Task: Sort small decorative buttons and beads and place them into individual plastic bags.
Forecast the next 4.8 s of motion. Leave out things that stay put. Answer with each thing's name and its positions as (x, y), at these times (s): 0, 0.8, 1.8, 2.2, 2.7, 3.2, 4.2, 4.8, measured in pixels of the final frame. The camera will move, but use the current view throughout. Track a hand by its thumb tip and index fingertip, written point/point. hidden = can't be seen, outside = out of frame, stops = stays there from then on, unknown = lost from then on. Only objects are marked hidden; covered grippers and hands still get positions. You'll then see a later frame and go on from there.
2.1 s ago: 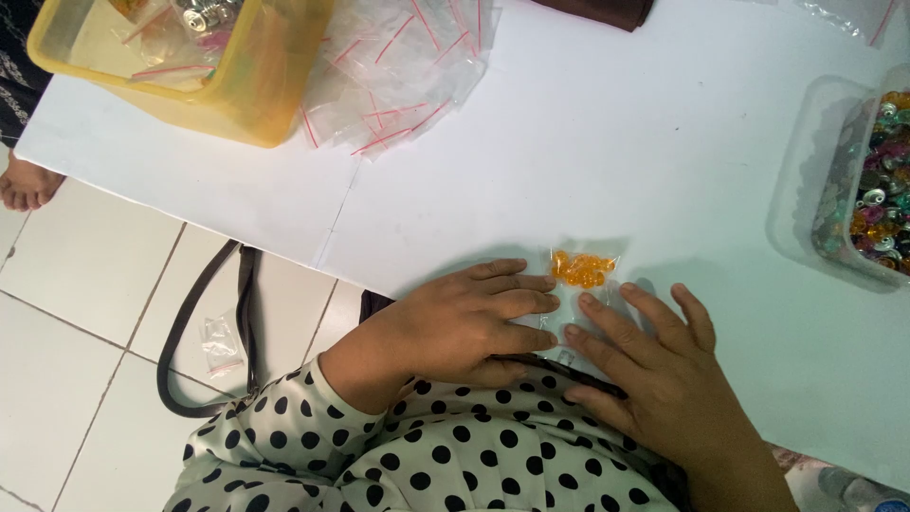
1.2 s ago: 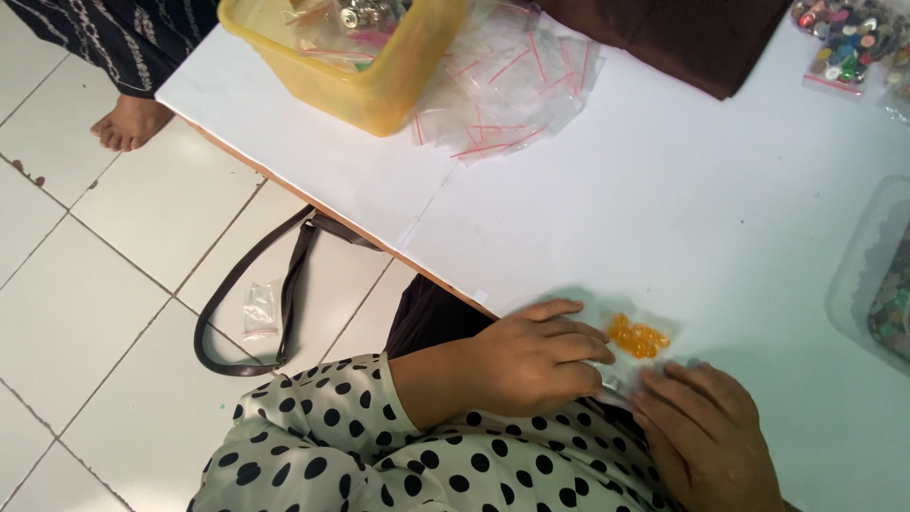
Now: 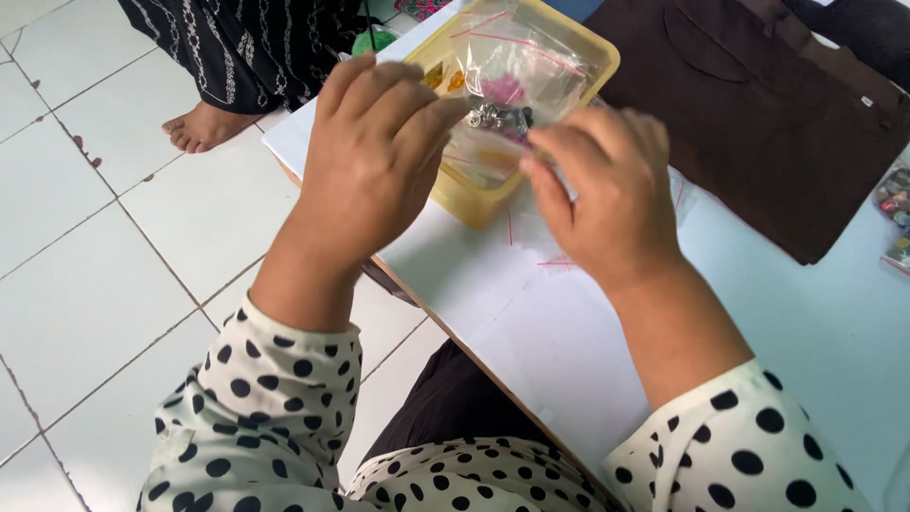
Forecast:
small zip bag of orange buttons: (491, 154) (515, 166) hidden hidden hidden hidden hidden hidden
left hand: (443, 112)/(462, 104) outside/(754, 509) outside (768, 511)/outside outside outside outside outside
right hand: (529, 160)/(534, 140) (708, 507)/(688, 461) (743, 503)/(743, 447) outside outside outside (856, 504)/(879, 470) outside

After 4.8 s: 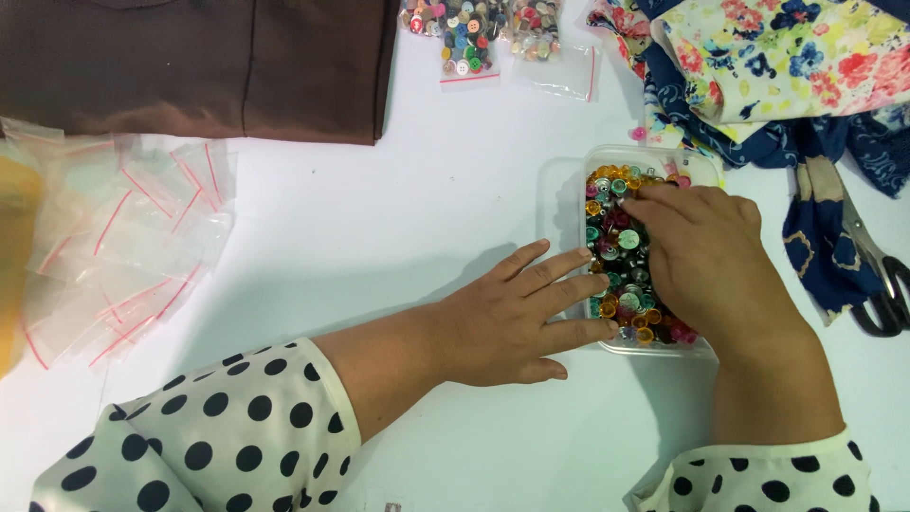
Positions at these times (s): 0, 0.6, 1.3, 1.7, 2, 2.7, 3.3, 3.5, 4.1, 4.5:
left hand: (563, 370)/(607, 326) (559, 368)/(607, 326) (567, 370)/(610, 315) (570, 371)/(605, 319) (569, 370)/(604, 321) (565, 369)/(604, 323) (561, 367)/(605, 320) (560, 368)/(604, 324) (540, 339)/(554, 329) (459, 358)/(474, 354)
right hand: (661, 234)/(628, 206) (704, 231)/(669, 218) (641, 235)/(620, 227) (679, 283)/(663, 256) (653, 290)/(634, 265) (672, 282)/(644, 259) (632, 314)/(620, 317) (636, 311)/(635, 316) (550, 344)/(554, 333) (509, 388)/(498, 377)

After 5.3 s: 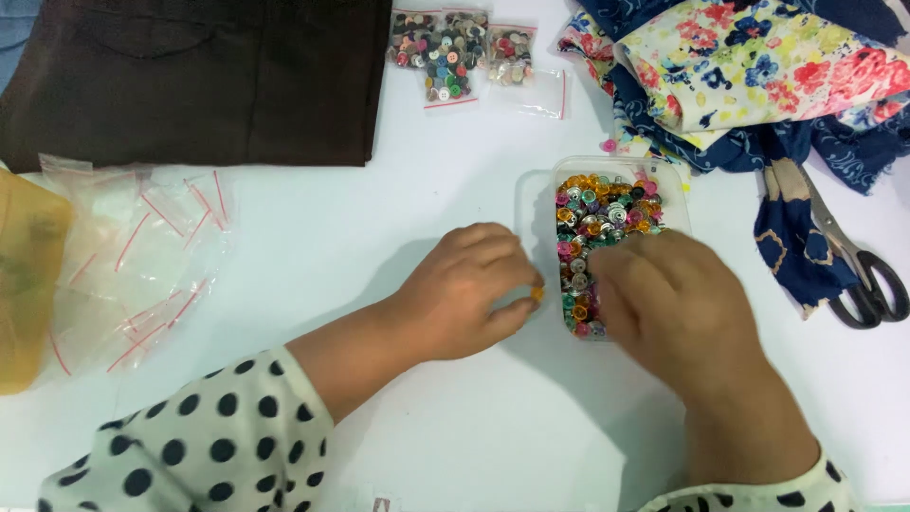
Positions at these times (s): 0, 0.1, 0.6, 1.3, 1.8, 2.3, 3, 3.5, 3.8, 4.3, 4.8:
orange translucent button: (537, 293) (586, 257) hidden hidden hidden hidden hidden hidden hidden hidden hidden
dark-rimmed silver button: hidden hidden hidden hidden hidden (567, 267) (436, 348) (442, 406) stops
dark-rimmed silver button: hidden hidden hidden hidden hidden hidden hidden hidden hidden (489, 325) (459, 370)
dark-rimmed silver button: hidden hidden hidden hidden hidden hidden hidden hidden hidden (557, 293) (487, 398)
left hand: (532, 291)/(535, 291) (579, 255)/(585, 253) (598, 252)/(585, 248) (579, 241)/(587, 236) (579, 253)/(562, 258) (566, 280)/(569, 265) (443, 363)/(430, 352) (578, 260)/(565, 269) (582, 249)/(581, 262) (494, 329)/(490, 333) (435, 405)/(434, 426)
right hand: (603, 270)/(598, 260) (646, 227)/(641, 223) (615, 275)/(620, 246) (631, 240)/(620, 229) (613, 267)/(609, 251) (580, 268)/(588, 268) (468, 384)/(461, 369) (607, 249)/(600, 240) (609, 246)/(611, 249) (574, 303)/(564, 297) (490, 431)/(483, 436)

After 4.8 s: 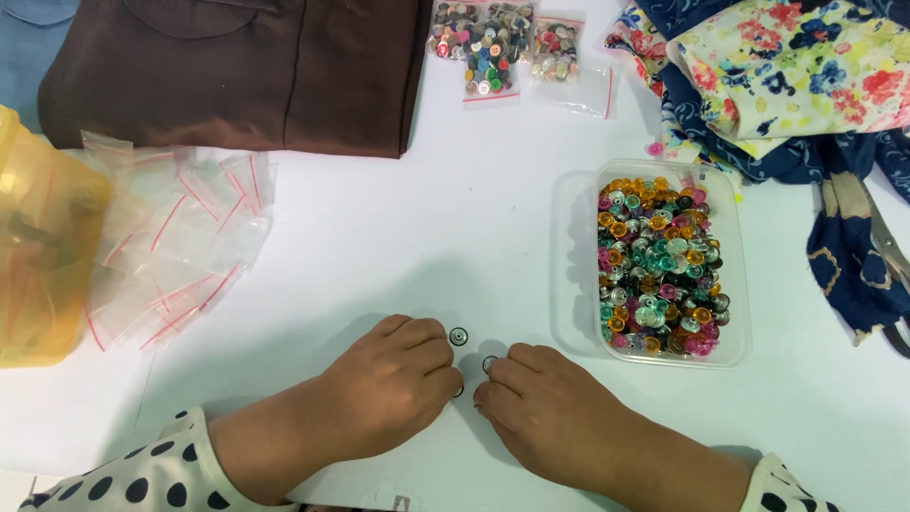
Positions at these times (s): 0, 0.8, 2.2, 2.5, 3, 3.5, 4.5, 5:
dark-rimmed silver button: (491, 366) (465, 367) stops
dark-rimmed silver button: hidden hidden (472, 368) (476, 342) stops
left hand: (439, 366)/(438, 386) (601, 265)/(591, 270) (422, 320)/(409, 331) (436, 311)/(437, 309) (587, 225)/(602, 225) (599, 218)/(591, 220) (597, 187)/(612, 192) (400, 303)/(404, 312)
right hand: (491, 396)/(484, 400) (645, 251)/(644, 259) (475, 357)/(469, 350) (500, 325)/(475, 310) (634, 217)/(630, 202) (633, 210)/(635, 206) (665, 192)/(662, 194) (501, 332)/(500, 329)

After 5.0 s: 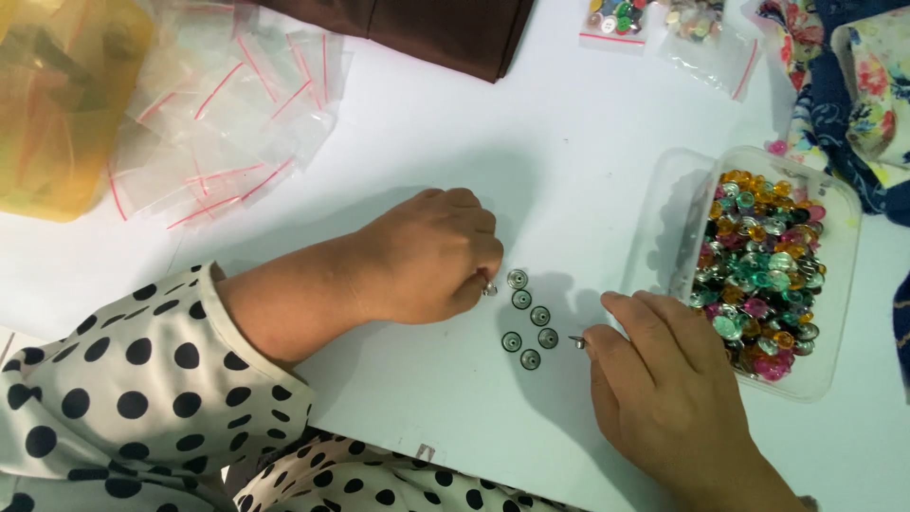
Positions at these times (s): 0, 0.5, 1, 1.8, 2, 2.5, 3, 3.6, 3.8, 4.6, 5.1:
dark-rimmed silver button: (547, 337) (547, 337) (547, 337) (547, 337) (547, 337) (547, 337) (547, 337) (547, 337) (547, 337) (547, 337) (546, 315)
dark-rimmed silver button: (579, 341) (565, 322) (565, 322) (565, 322) (565, 322) (565, 322) (565, 322) (565, 322) (565, 322) (550, 309) (558, 307)
dark-rimmed silver button: hidden hidden hidden hidden hidden hidden (565, 303) (552, 288) stops
left hand: (474, 273)/(476, 284) (501, 277)/(486, 283) (621, 259)/(620, 249) (724, 235)/(723, 247) (725, 236)/(721, 243) (662, 224)/(648, 245) (495, 258)/(491, 259) (506, 312)/(522, 267) (506, 320)/(523, 273) (503, 308)/(503, 304) (503, 321)/(515, 317)
right hand: (595, 337)/(594, 333) (585, 322)/(579, 312) (791, 245)/(784, 227) (773, 250)/(775, 245) (776, 248)/(774, 242) (766, 257)/(764, 258) (586, 303)/(580, 296) (564, 347)/(554, 296) (560, 337)/(547, 292) (573, 314)/(555, 305) (580, 328)/(545, 320)

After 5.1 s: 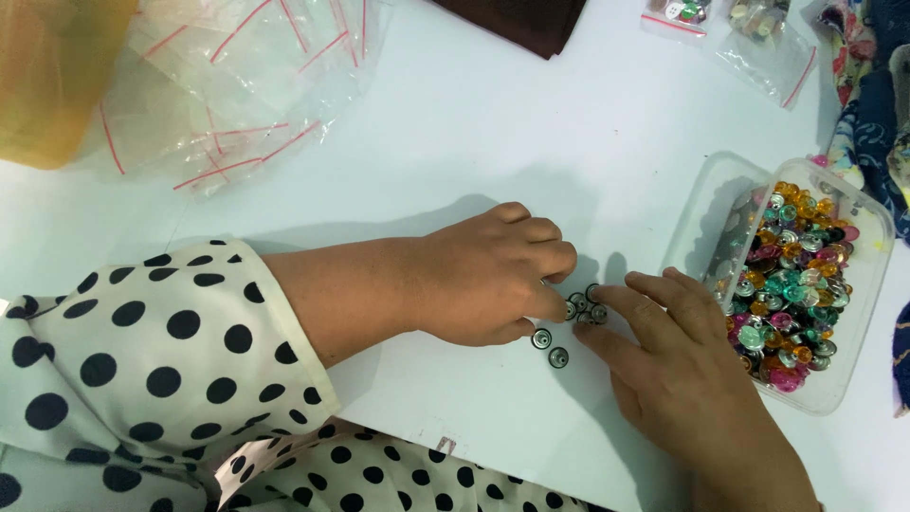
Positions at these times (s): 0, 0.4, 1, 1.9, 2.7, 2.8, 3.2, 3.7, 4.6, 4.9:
dark-rimmed silver button: (540, 338) (540, 338) (540, 338) (550, 329) (552, 327) (552, 327) (552, 327) (553, 323) (484, 441) (484, 441)
dark-rimmed silver button: (557, 357) (557, 363) (568, 330) (568, 330) (568, 330) (568, 330) (568, 330) hidden hidden hidden
left hand: (534, 322)/(548, 319) (493, 325)/(544, 281) (520, 339)/(537, 299) (549, 336)/(526, 301) (503, 276)/(499, 307) (504, 271)/(510, 298) (532, 320)/(522, 299) (540, 329)/(556, 289) outside/(435, 485) (367, 495)/(379, 441)
right hand: (618, 337)/(583, 326) (562, 372)/(558, 342) (586, 337)/(587, 301) (566, 351)/(585, 287) (579, 345)/(579, 303) (577, 348)/(591, 293) (579, 342)/(586, 311) (572, 333)/(584, 301) (441, 478)/(454, 449) (466, 475)/(457, 428)

